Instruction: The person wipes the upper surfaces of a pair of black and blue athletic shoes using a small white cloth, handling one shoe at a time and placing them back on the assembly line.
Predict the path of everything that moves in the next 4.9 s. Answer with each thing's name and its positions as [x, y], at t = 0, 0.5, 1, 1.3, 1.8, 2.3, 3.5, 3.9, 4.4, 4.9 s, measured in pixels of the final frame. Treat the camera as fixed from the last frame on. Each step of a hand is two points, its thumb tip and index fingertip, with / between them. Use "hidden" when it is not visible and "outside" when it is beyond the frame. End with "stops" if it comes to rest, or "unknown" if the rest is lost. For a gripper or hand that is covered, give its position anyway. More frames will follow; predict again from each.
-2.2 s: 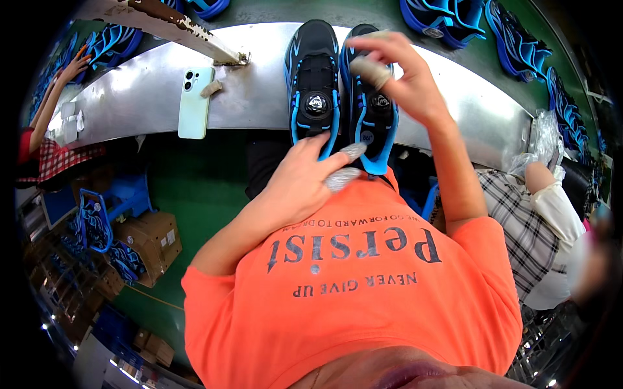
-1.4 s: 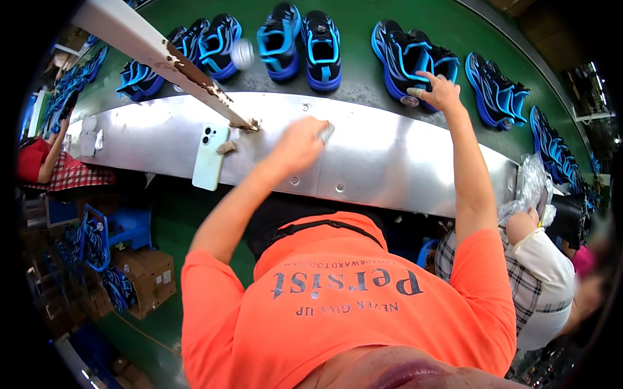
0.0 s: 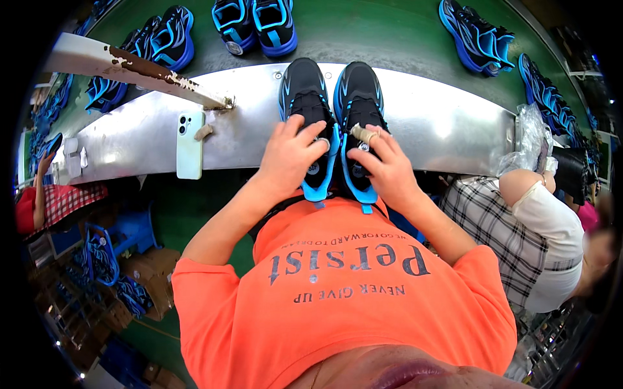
black and blue athletic shoe: [307, 117] [308, 115] [307, 113] [311, 113] [308, 126] [296, 133] [296, 133] [296, 133] [284, 127] [280, 126]
black and blue athletic shoe: [359, 119] [363, 123] [365, 125] [366, 125] [362, 139] [361, 155] [341, 141] [340, 131] [337, 132] [334, 130]
left hand: [310, 152]/[322, 144] [329, 147]/[322, 126] [319, 147]/[325, 131] [316, 143]/[328, 123] [316, 155]/[325, 139] [331, 197]/[340, 184] [340, 179]/[345, 174] [334, 190]/[339, 182] [285, 152]/[292, 126] [284, 154]/[293, 124]
right hand: [368, 165]/[353, 151] [364, 158]/[358, 138] [370, 151]/[367, 139] [371, 152]/[367, 135] [366, 153]/[364, 136] [364, 169]/[357, 147] [345, 162]/[343, 141] [345, 148]/[347, 130] [341, 126]/[333, 110] [333, 124]/[326, 114]

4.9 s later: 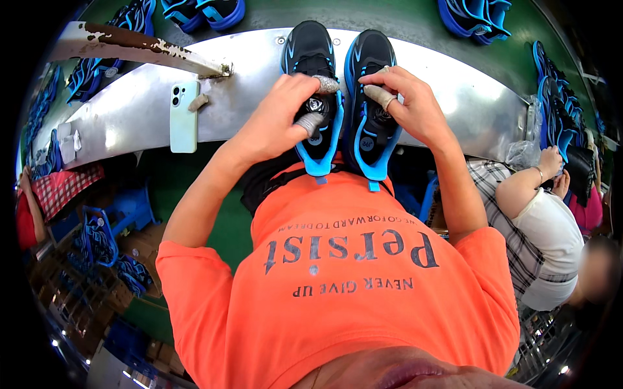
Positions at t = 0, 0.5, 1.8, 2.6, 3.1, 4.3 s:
black and blue athletic shoe: [312, 92] [311, 92] [306, 87] [303, 54] outside outside
black and blue athletic shoe: [373, 101] [370, 100] [368, 95] [368, 93] outside outside
black and blue athletic shoe: [459, 18] [459, 18] [459, 18] [459, 18] outside [326, 108]
black and blue athletic shoe: [492, 20] [492, 20] [492, 20] [492, 20] [477, 6] [391, 128]
left hand: [315, 122]/[327, 90] [312, 111]/[318, 83] [306, 139]/[318, 127] [342, 102]/[335, 99] [303, 89]/[314, 71] [312, 136]/[334, 120]
right hand: [373, 94]/[365, 82] [369, 92]/[362, 82] [309, 115]/[303, 94] [412, 92]/[404, 84] [450, 23]/[463, 6] [400, 139]/[389, 114]

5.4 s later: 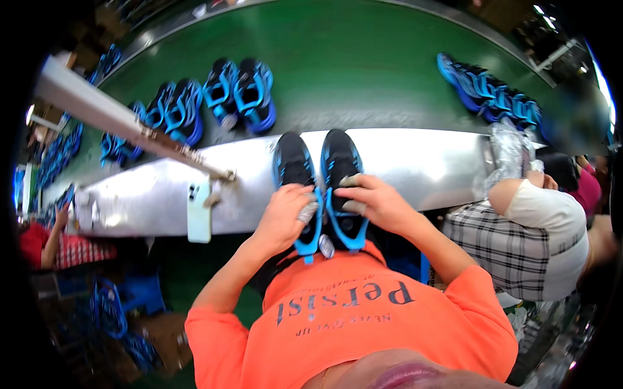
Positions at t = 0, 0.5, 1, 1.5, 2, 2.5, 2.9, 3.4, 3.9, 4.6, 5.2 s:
black and blue athletic shoe: [297, 185] [298, 181] [311, 181] stops
black and blue athletic shoe: [344, 185] [352, 180] [365, 179] [361, 180] [357, 182] [350, 184] [351, 189] [352, 187] [348, 168] stops
left hand: [310, 213]/[314, 198] [303, 214]/[310, 206] [314, 208]/[322, 192] [322, 210]/[327, 191] [312, 211]/[320, 192] [351, 229]/[358, 225] [360, 227]/[367, 221] [357, 223]/[366, 219] [318, 200]/[316, 175] [313, 200]/[323, 178] [316, 230]/[331, 212]
right hand: [349, 213]/[341, 196] [342, 204]/[349, 192] [356, 207]/[346, 190] [361, 202]/[354, 185] [359, 206]/[352, 192] [356, 209]/[351, 191] [361, 208]/[354, 194] [360, 207]/[353, 191] [371, 151]/[368, 141] [328, 143]/[320, 138] [303, 144]/[298, 127]

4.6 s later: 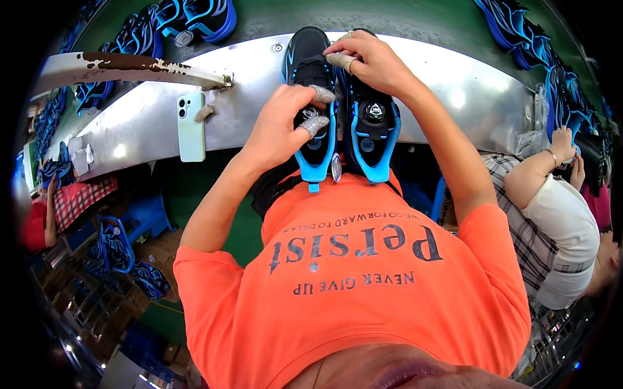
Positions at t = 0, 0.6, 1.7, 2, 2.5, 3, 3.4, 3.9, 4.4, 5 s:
black and blue athletic shoe: [371, 107] [371, 107] [371, 107] [371, 107] [371, 107] [371, 107] [361, 94] [370, 97] [369, 92] [372, 112]
left hand: [313, 125]/[328, 101] [315, 165]/[334, 147] [303, 141]/[315, 134] [302, 140]/[314, 132] [300, 137]/[312, 131] [300, 144]/[314, 133] [361, 140]/[372, 139] [372, 157]/[378, 146] [358, 136]/[372, 127] [361, 148]/[370, 145]
right hand: [338, 58]/[329, 50] [306, 54]/[301, 33] [311, 117]/[298, 106] [315, 114]/[302, 103] [310, 115]/[303, 100] [319, 102]/[309, 86] [382, 119]/[368, 98] [392, 104]/[385, 76] [380, 137]/[382, 92] [395, 130]/[386, 99]

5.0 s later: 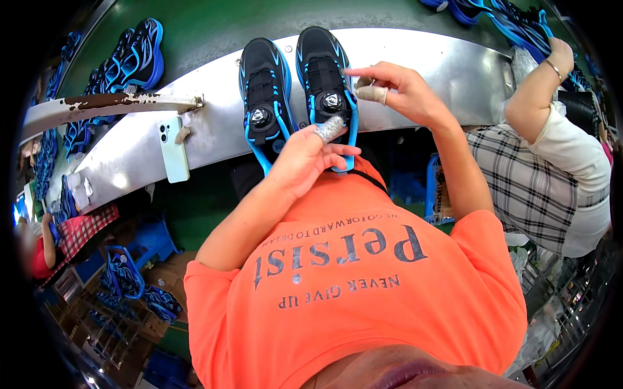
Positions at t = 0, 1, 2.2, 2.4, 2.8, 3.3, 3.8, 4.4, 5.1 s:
black and blue athletic shoe: [267, 100] [267, 100] [267, 100] [267, 100] [267, 100] [271, 84] [175, 44] stops
black and blue athletic shoe: [326, 89] [320, 82] [323, 81] [320, 81] [316, 81] [315, 75] [216, 25] stops
beige finger sleeve: [182, 135] [182, 135] [182, 135] [182, 135] [182, 135] [182, 135] [182, 135] [179, 144] [283, 121]
left hand: [329, 132]/[340, 129] [334, 125]/[344, 123] [316, 111]/[317, 91] [321, 147]/[331, 134] [331, 138]/[337, 122] [324, 120]/[314, 120] [234, 63]/[235, 43] [182, 151]/[172, 140] [282, 135]/[282, 115]
right hand: [361, 106]/[344, 77] [335, 110]/[321, 94] [334, 118]/[318, 78] [333, 111]/[321, 86] [329, 104]/[324, 83] [352, 74]/[344, 66] [316, 108]/[307, 97] [273, 146]/[267, 137] [291, 138]/[276, 133]

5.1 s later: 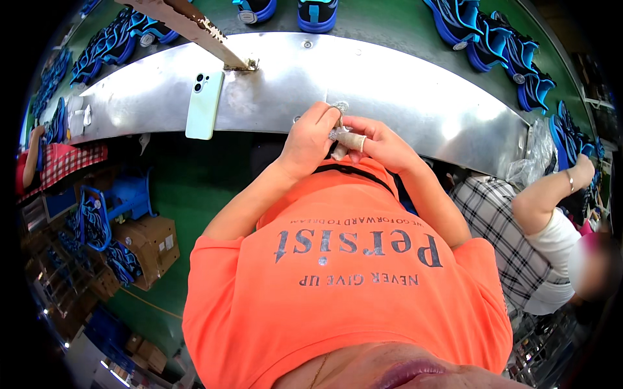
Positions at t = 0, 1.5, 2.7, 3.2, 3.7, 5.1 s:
black and blue athletic shoe: [451, 21] [347, 55] [350, 64] [349, 65] [346, 70] [339, 77]
black and blue athletic shoe: [488, 44] [398, 77] [396, 90] [401, 91] [398, 96] [395, 97]
beige finger sleeve: [339, 119] [350, 122] [382, 103] [381, 118] [383, 103] [390, 99]
left hand: [331, 131]/[340, 113] [327, 105]/[314, 83] [340, 90]/[360, 77] [355, 112]/[363, 82] [351, 95]/[360, 84] [377, 169]/[390, 160]
right hand: [344, 138]/[327, 128] [360, 158]/[354, 128] [395, 128]/[384, 97] [381, 138]/[378, 117] [390, 127]/[385, 108] [388, 122]/[387, 101]

